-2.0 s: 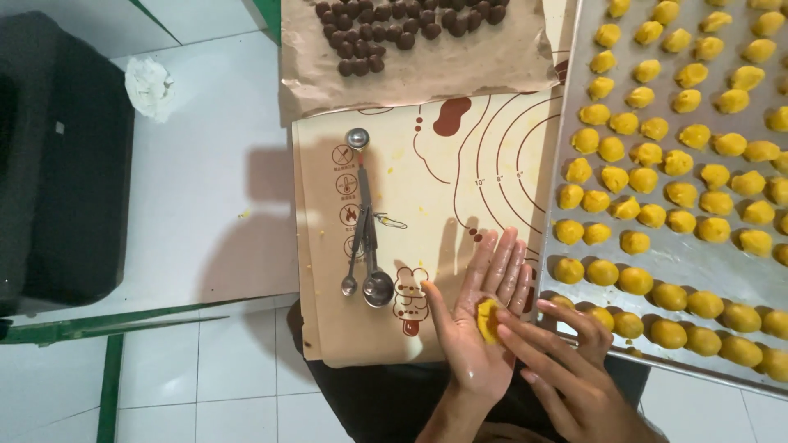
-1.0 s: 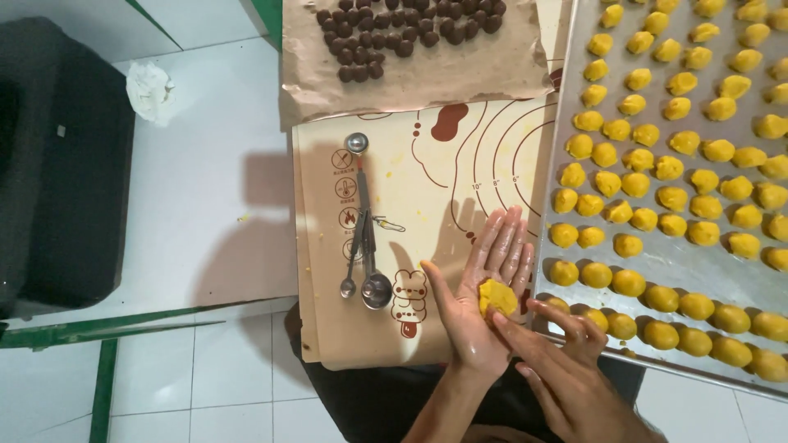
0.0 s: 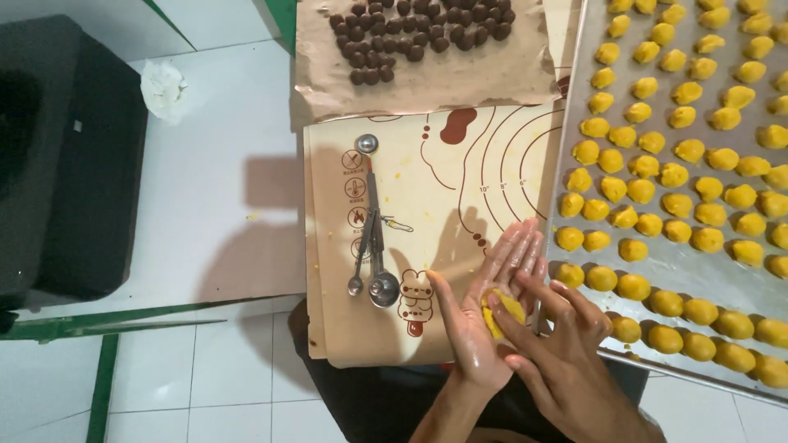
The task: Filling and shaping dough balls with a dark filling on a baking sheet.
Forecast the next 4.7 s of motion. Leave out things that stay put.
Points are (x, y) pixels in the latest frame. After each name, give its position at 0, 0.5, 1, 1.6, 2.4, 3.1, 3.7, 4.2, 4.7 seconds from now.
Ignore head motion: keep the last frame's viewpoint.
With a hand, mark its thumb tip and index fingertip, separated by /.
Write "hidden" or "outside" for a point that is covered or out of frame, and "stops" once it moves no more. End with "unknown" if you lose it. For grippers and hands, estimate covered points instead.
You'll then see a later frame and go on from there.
yellow dough piece: (502, 313) (501, 312) (497, 321) (505, 331) (507, 329) (484, 305) (448, 269) (440, 267) (434, 268)
left hand: (426, 274)/(519, 227) (433, 267)/(516, 229) (425, 280)/(511, 239) (439, 277)/(531, 242) (432, 275)/(528, 234) (408, 264)/(495, 219) (382, 242)/(445, 191) (376, 246)/(433, 191) (374, 247)/(433, 192)
right hand: (514, 358)/(493, 307) (512, 361)/(492, 319) (512, 374)/(486, 336) (531, 362)/(501, 319) (549, 376)/(523, 328) (516, 376)/(491, 322) (487, 257)/(467, 229) (403, 96)/(388, 68) (396, 98)/(387, 74)

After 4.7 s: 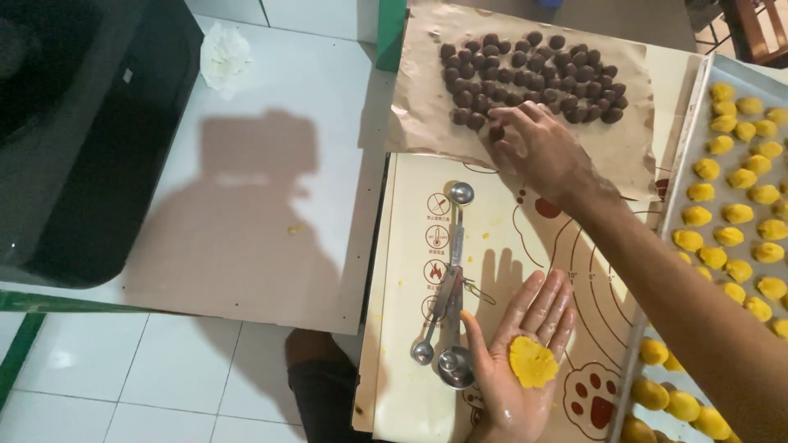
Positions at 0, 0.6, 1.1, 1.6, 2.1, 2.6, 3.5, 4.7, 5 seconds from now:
yellow dough piece: (532, 362) (533, 361) (542, 370) (554, 378) (554, 379) (553, 379) (560, 382) (568, 389) (589, 412)
dark filling ball: (496, 133) (534, 178) (574, 368) (568, 372) (561, 376) (556, 380) (565, 387) (567, 390) (590, 416)
left hand: (459, 316)/(541, 274) (461, 317)/(536, 274) (473, 317)/(549, 281) (495, 319)/(578, 291) (498, 318)/(584, 294) (496, 319)/(583, 296) (505, 319)/(590, 299) (544, 322)/(601, 302) (579, 348)/(622, 320)
right hand: (495, 151)/(493, 123) (534, 198)/(527, 174) (567, 392)/(559, 359) (577, 408)/(565, 379) (570, 403)/(551, 380) (586, 420)/(566, 386) (610, 433)/(581, 393) outside/(595, 394) outside/(600, 405)

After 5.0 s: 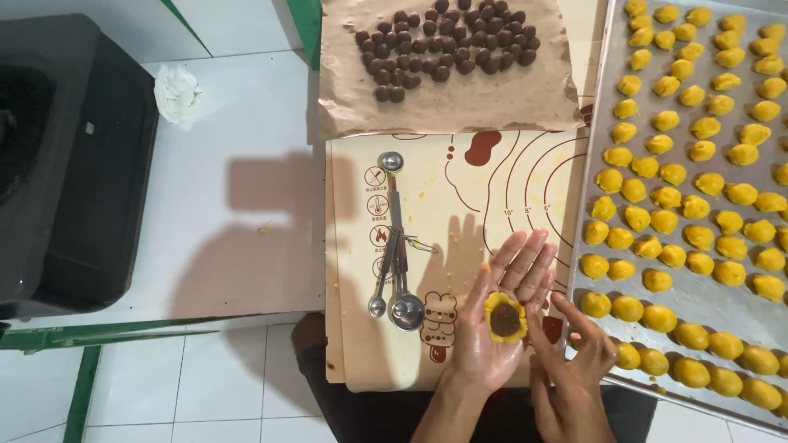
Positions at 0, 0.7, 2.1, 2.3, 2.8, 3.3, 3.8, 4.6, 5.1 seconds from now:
yellow dough piece: (505, 317) (512, 331) (528, 334) (528, 334) (521, 340) (531, 338) (538, 329) (550, 332) (555, 338)
dark filling ball: (505, 320) (509, 332) (524, 337) (526, 335) (517, 340) hidden hidden hidden hidden
left hand: (487, 265)/(525, 233) (490, 275)/(543, 245) (502, 280)/(559, 258) (498, 287)/(553, 254) (488, 282)/(556, 258) (517, 287)/(561, 263) (470, 280)/(527, 253) (562, 361)/(560, 354) (570, 354)/(573, 317)
right hand: (544, 357)/(524, 313) (552, 337)/(523, 301) (522, 357)/(522, 312) (519, 349)/(523, 322) (540, 349)/(527, 307) (530, 349)/(526, 325) (538, 349)/(538, 311) (551, 351)/(549, 327) (563, 344)/(555, 318)

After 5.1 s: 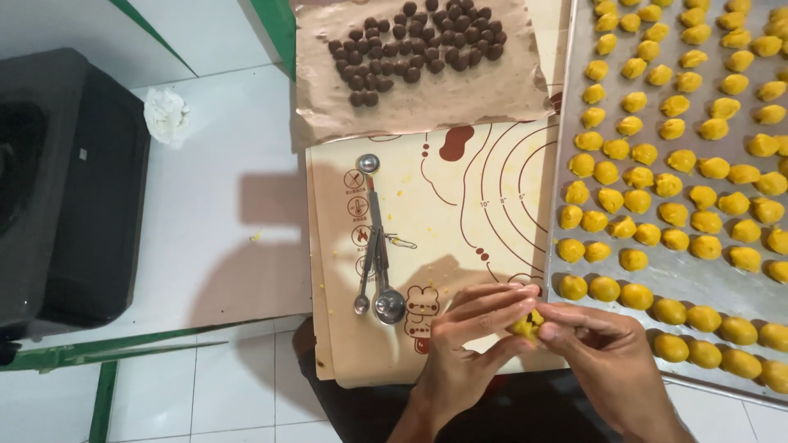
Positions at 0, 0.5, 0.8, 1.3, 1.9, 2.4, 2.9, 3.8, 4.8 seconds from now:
yellow dough piece: (528, 325) (540, 307) (545, 299) (569, 285) (578, 273) (622, 267) (576, 270) (523, 273) (530, 281)
left hand: (535, 338)/(535, 302) (544, 300)/(550, 287) (553, 293)/(558, 282) (580, 283)/(589, 263) (602, 275)/(609, 245) (620, 275)/(641, 234) (581, 283)/(592, 243) (528, 292)/(530, 266) (544, 303)/(546, 295)
right hand: (541, 331)/(533, 306) (547, 304)/(535, 283) (552, 297)/(536, 283) (565, 284)/(548, 271) (582, 293)/(562, 265) (619, 304)/(605, 248) (629, 306)/(583, 246) (530, 281)/(503, 248) (538, 286)/(503, 267)

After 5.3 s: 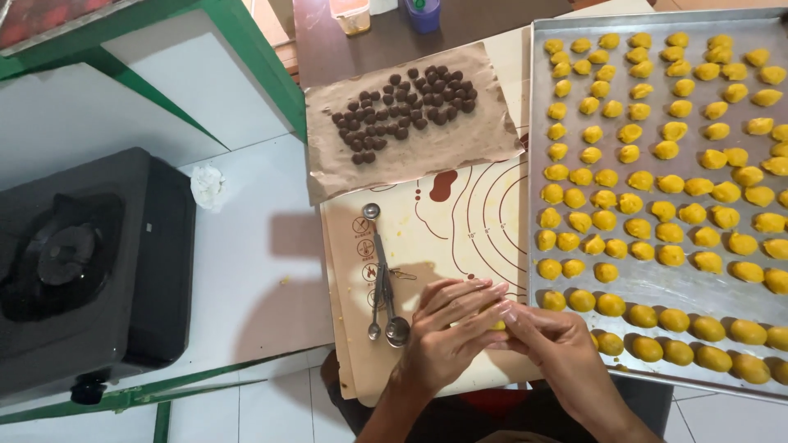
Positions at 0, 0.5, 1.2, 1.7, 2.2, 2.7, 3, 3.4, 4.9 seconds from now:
yellow dough piece: (500, 321) (501, 312) (509, 294) (488, 309) (468, 310) (467, 308) (497, 295) (492, 312) (497, 309)
left hand: (510, 333)/(508, 303) (505, 316)/(506, 296) (495, 301)/(504, 257) (452, 285)/(486, 241) (425, 273)/(471, 236) (426, 272)/(468, 240) (483, 309)/(478, 286) (485, 316)/(482, 297) (503, 322)/(490, 292)
right hand: (508, 315)/(486, 310) (513, 306)/(485, 303) (522, 302)/(515, 271) (492, 328)/(489, 293) (483, 336)/(467, 307) (477, 331)/(470, 300) (504, 303)/(503, 272) (508, 317)/(500, 297) (509, 308)/(485, 289)

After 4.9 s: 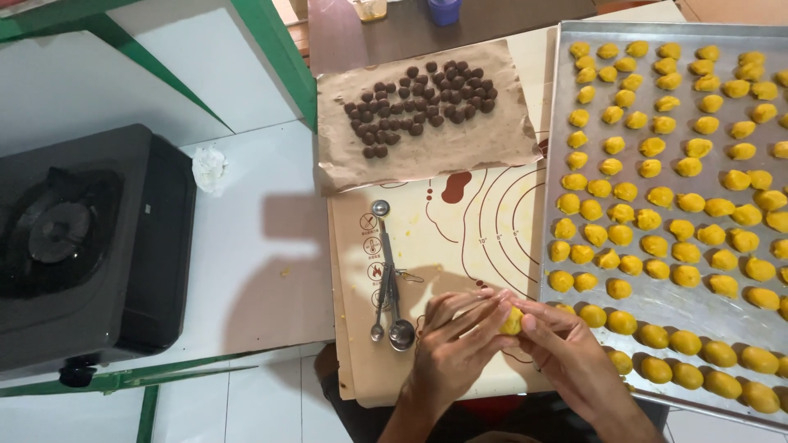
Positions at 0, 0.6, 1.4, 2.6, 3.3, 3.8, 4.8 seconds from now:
yellow dough piece: (511, 321) (522, 330) (495, 320) (477, 320) (489, 317) (491, 322) hidden
left hand: (517, 336)/(508, 305) (526, 342)/(532, 313) (455, 296)/(493, 245) (437, 285)/(483, 240) (427, 253)/(491, 215) (429, 256)/(494, 228) (428, 264)/(481, 222)
right hand: (523, 320)/(497, 298) (534, 322)/(499, 318) (498, 336)/(490, 294) (472, 376)/(478, 288) (480, 387)/(496, 313) (477, 374)/(479, 316) (476, 370)/(467, 289)

